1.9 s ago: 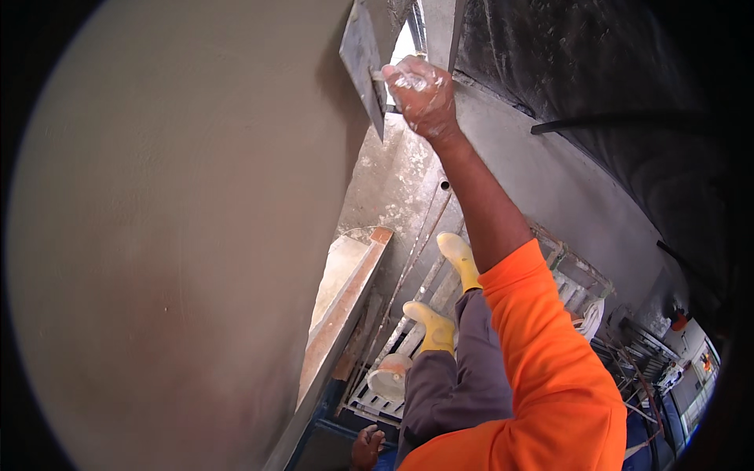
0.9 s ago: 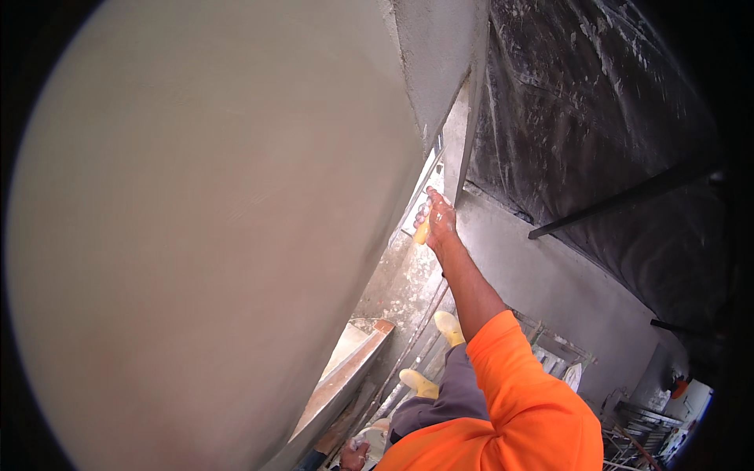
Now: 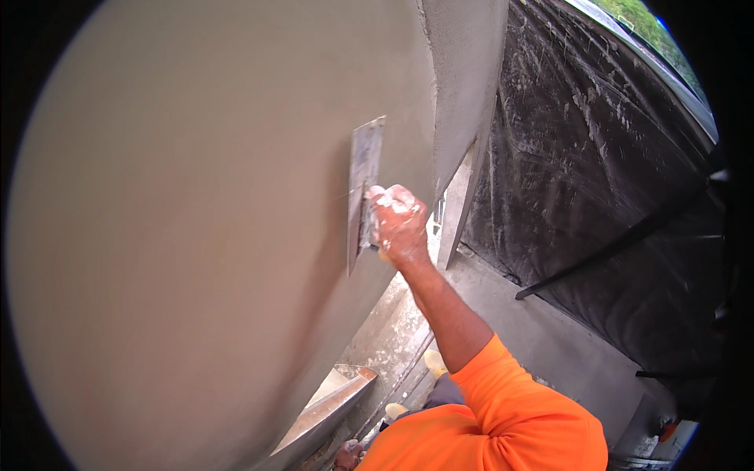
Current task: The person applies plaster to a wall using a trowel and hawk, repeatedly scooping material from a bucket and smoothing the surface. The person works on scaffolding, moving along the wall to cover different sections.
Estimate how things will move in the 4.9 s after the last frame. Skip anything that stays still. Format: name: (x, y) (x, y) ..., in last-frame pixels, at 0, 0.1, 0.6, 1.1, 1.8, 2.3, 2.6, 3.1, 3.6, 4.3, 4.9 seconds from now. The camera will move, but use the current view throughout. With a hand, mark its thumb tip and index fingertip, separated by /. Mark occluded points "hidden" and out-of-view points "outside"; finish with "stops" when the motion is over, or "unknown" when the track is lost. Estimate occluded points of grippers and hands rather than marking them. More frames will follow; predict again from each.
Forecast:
large rectangular steel finishing trowel with yellow handle: (365, 194) (296, 231) (412, 195) (366, 189) (410, 342) (387, 352) (367, 378) (346, 447) outside outside outside
left hand: (361, 443)/(358, 444) (358, 439)/(353, 440) (348, 437)/(344, 435) (349, 419)/(345, 417) (352, 424)/(344, 420) (360, 443)/(357, 442) (382, 467)/(379, 465) outside outside outside outside
right hand: (374, 193)/(379, 209) (320, 251)/(334, 260) (418, 189)/(423, 206) (372, 190)/(384, 206) (419, 314)/(424, 323) (391, 358)/(390, 354) (374, 386)/(384, 375) (363, 445)/(357, 442) outside (468, 415)/(475, 406) (419, 422)/(420, 411)

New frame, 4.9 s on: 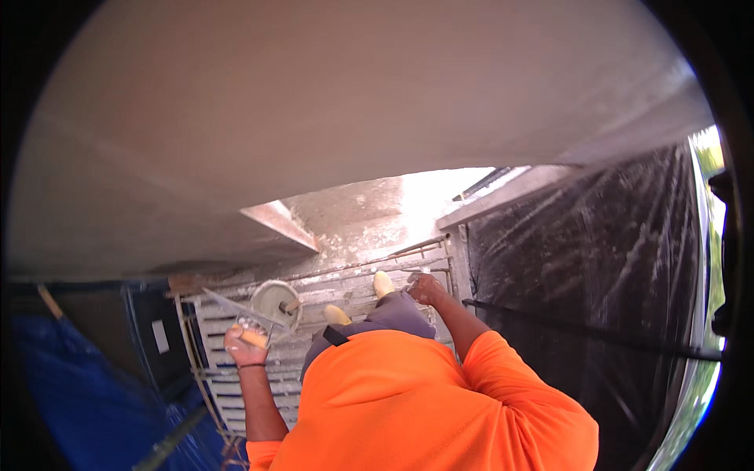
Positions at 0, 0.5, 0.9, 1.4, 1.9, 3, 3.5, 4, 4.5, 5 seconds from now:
large rectangular steel finishing trowel with yellow handle: (247, 314) (285, 339) (321, 357) (321, 356) (304, 341) (281, 334) (289, 327) (292, 328) (279, 349) (281, 351)
left hand: (241, 326)/(243, 320) (271, 348)/(272, 332) (315, 366)/(315, 354) (317, 365)/(319, 357) (303, 343)/(303, 336) (278, 338)/(279, 328) (281, 335)/(283, 325) (284, 334)/(287, 326) (275, 351)/(272, 351) (274, 358)/(274, 348)
right hand: (409, 291)/(413, 284) (396, 285)/(396, 275) (312, 303)/(308, 298) (295, 306)/(291, 300) (293, 303)/(301, 310) (325, 306)/(318, 301) (306, 305)/(295, 299) (303, 308)/(290, 301) (291, 304)/(290, 299) (295, 314)/(293, 311)

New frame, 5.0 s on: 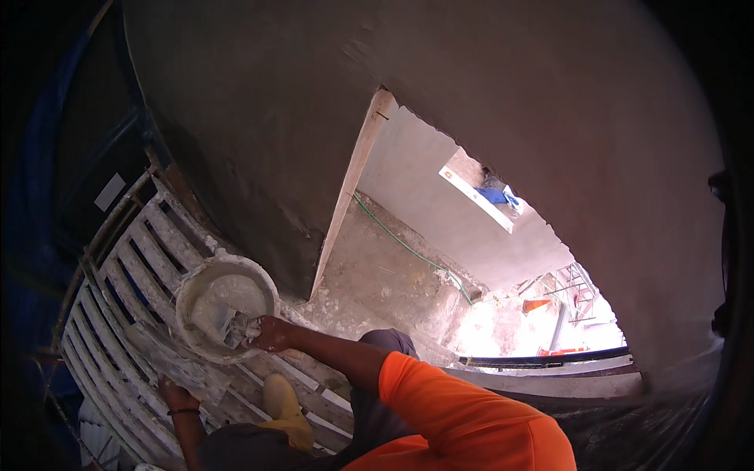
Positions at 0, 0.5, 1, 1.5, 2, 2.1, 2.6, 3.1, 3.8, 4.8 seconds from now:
large rectangular steel finishing trowel with yellow handle: (179, 363) (206, 352) (205, 353) (205, 343) (284, 259) (316, 250) (424, 270) (456, 266) (454, 124) (413, 95)
small scooping trowel with wooden handle: (234, 327) (242, 327) (242, 327) (250, 323) stops
left hand: (162, 361)/(175, 348) (183, 347)/(199, 335) (186, 346)/(203, 332) (181, 346)/(200, 334) (279, 264)/(297, 248) (309, 253)/(327, 236) (418, 272)/(427, 264) (446, 284)/(454, 268) (405, 254)/(388, 248) (427, 282)/(413, 276)
right hand: (245, 342)/(246, 335) (276, 366)/(265, 343) (272, 354)/(264, 340) (288, 356)/(280, 335) (331, 371)/(322, 352) (342, 351)/(337, 329) (423, 320)/(427, 298) (456, 301)/(465, 282) (425, 175)/(435, 156) (384, 126)/(398, 124)

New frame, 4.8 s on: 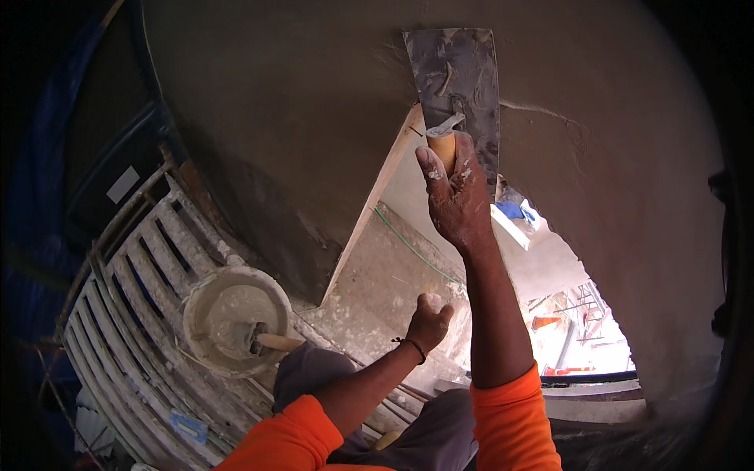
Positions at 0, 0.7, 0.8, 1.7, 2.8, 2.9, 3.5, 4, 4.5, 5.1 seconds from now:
large rectangular steel finishing trowel with yellow handle: (456, 114) (470, 114) (453, 101) (450, 118) (475, 106) (465, 115) (489, 284) (490, 273) (381, 140) (380, 129)
left hand: (447, 307)/(433, 298) (464, 312)/(446, 299) (463, 312)/(445, 300) (458, 304)/(438, 297) (456, 302)/(437, 295) (455, 301)/(436, 295) (390, 273)/(385, 278) (377, 268)/(376, 272) (406, 276)/(405, 278) (408, 274)/(408, 276)
right hand: (423, 147)/(436, 145) (416, 148)/(438, 143) (397, 129)/(420, 124) (420, 172)/(437, 148) (433, 149)/(457, 135) (426, 157)/(448, 142) (453, 307)/(467, 304) (456, 303)/(462, 300) (369, 186)/(388, 172) (368, 167)/(391, 155)

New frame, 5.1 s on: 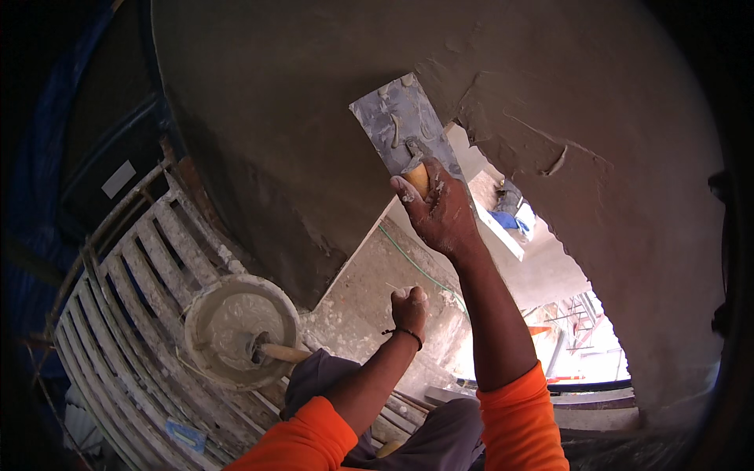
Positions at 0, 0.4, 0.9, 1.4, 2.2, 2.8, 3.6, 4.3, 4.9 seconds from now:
large rectangular steel finishing trowel with yellow handle: (410, 144) (412, 135) (421, 127) (431, 117) (543, 159) (625, 278) (641, 366) (630, 389) (638, 343)
left hand: (417, 287)/(416, 288) (417, 286)/(417, 287) (417, 287)/(416, 288) (420, 287)/(419, 289) (437, 300)/(434, 300) (434, 306)/(429, 309) (415, 310)/(408, 311) (427, 319)/(420, 317) (441, 330)/(436, 329)
right hand: (397, 182)/(417, 171) (396, 166)/(419, 162) (400, 166)/(419, 163) (385, 144)/(408, 140) (485, 164)/(505, 173) (586, 289)/(591, 287) (632, 376)/(627, 370) (628, 399)/(623, 399) (630, 349)/(625, 356)

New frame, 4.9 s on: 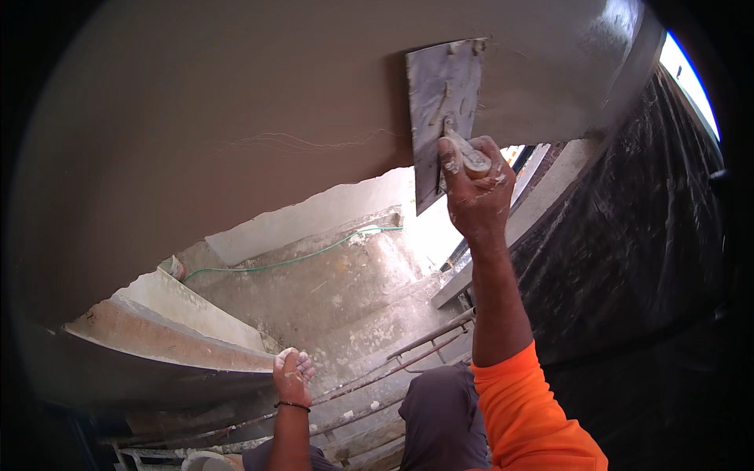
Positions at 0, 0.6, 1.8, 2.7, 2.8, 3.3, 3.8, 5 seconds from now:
large rectangular steel finishing trowel with yellow handle: (445, 122) (160, 336) (394, 230) (103, 332) (99, 325) (52, 323) (52, 297) (438, 91)
left hand: (291, 350)/(292, 350) (286, 346)/(286, 343) (315, 336)/(309, 340) (331, 335)/(313, 321) (334, 333)/(315, 322) (328, 332)/(308, 322) (322, 337)/(312, 320) (325, 345)/(313, 347)
right hand: (441, 144)/(451, 158) (194, 362)/(180, 333) (393, 260)/(413, 255) (120, 375)/(124, 356) (113, 365)/(119, 350) (65, 366)/(75, 349) (56, 344)/(69, 328) (386, 157)/(399, 158)

